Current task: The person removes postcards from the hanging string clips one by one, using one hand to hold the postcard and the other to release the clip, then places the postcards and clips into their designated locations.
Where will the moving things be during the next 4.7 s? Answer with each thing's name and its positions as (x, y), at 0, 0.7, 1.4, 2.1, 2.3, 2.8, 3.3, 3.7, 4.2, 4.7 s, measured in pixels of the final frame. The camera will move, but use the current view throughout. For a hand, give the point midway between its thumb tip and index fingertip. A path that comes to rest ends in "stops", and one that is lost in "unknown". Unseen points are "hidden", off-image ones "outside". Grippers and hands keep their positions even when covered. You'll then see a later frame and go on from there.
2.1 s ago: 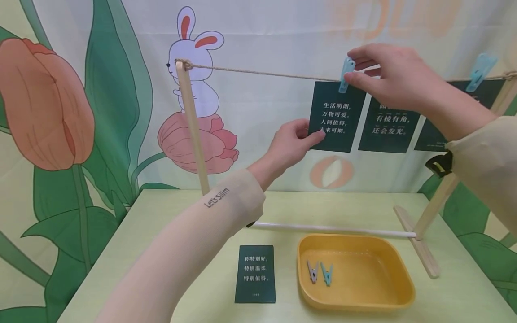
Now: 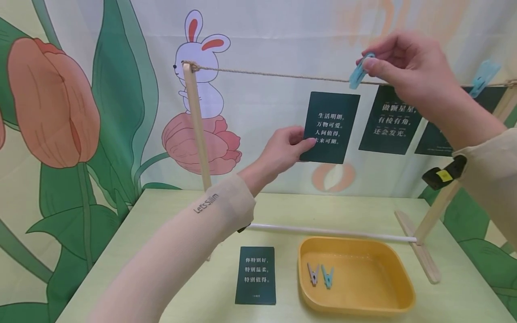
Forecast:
dark green postcard with four text lines: (329, 127) (311, 147) (299, 168) (284, 196) (281, 204) (272, 220) (265, 235) (261, 244) (258, 255) (257, 267)
light blue clip: (360, 72) (348, 113) (335, 141) (330, 171) (330, 177) (329, 193) (327, 207) (329, 222) (332, 242) (340, 266)
left hand: (305, 143) (291, 157) (279, 178) (266, 201) (264, 207) (255, 221) (252, 233) (248, 242) (245, 252) (246, 262)
right hand: (348, 72) (337, 110) (322, 137) (317, 164) (316, 170) (314, 187) (312, 199) (313, 212) (315, 231) (319, 251)

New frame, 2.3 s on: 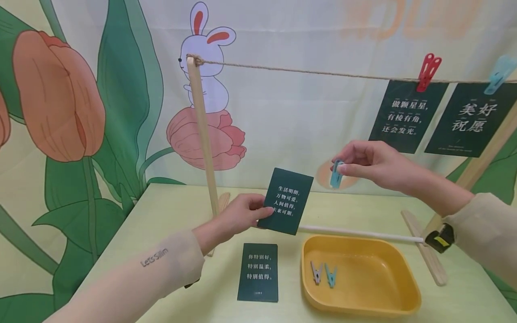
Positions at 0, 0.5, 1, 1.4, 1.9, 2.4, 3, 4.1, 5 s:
dark green postcard with four text lines: (285, 201) (276, 218) (269, 232) (265, 241) (262, 252) (260, 263) (261, 268) stops
light blue clip: (337, 175) (335, 191) (332, 206) (334, 221) (337, 240) (344, 264) (348, 276) (341, 279) (342, 280)
left hand: (268, 204) (259, 217) (256, 229) (251, 238) (249, 249) (249, 258) (246, 264) (240, 264) (244, 246)
right hand: (322, 168) (320, 185) (317, 197) (318, 210) (320, 229) (323, 248) (327, 258) (325, 256) (322, 244)

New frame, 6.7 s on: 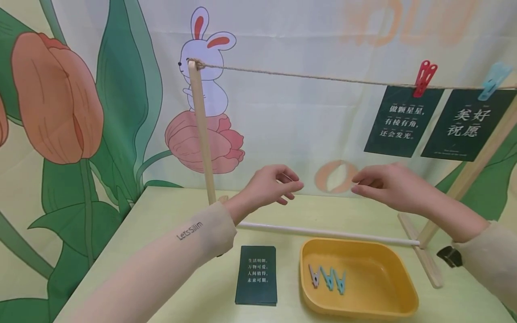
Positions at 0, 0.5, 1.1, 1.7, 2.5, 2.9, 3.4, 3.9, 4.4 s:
left hand: (290, 183) (311, 171) (333, 154) (350, 143) (360, 145) stops
right hand: (336, 186) (348, 167) (373, 135) (409, 96) (411, 72) (405, 72) (402, 75) (401, 75) (406, 66)

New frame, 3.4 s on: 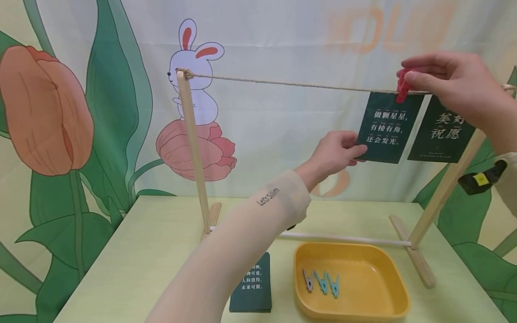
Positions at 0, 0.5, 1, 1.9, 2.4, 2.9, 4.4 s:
dark green postcard with three text lines: (388, 127) (388, 128) (388, 130) (376, 137) (361, 144) (343, 154) (284, 199)
red clip: (403, 85) (404, 87) (408, 79) (403, 85) (394, 105) (384, 127) (353, 202)
left hand: (350, 150) (350, 151) (349, 153) (339, 159) (330, 164) (313, 172) (265, 211)
right hand: (385, 81) (384, 82) (388, 73) (387, 78) (377, 98) (365, 121) (331, 190)

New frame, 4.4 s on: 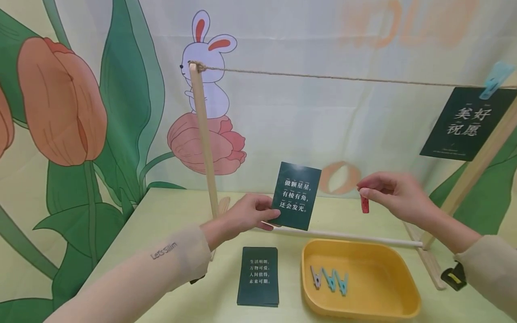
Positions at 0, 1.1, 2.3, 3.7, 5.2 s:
dark green postcard with three text lines: (294, 196) (265, 233) (258, 270) (258, 275) (258, 275)
red clip: (365, 201) (357, 251) (361, 284) stops
left hand: (275, 207) (250, 240) (244, 271) (235, 271) (321, 178)
right hand: (343, 188) (334, 232) (339, 262) (338, 248) (377, 160)

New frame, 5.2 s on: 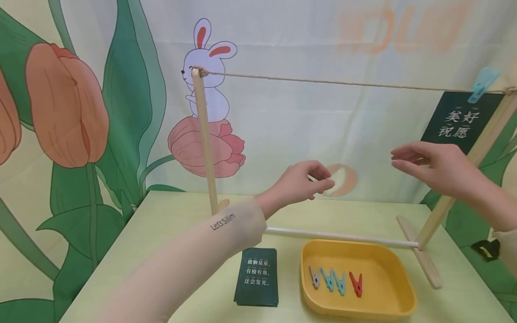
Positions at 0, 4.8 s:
dark green postcard with four large characters: (458, 125) (407, 145)
left hand: (318, 179) (360, 167)

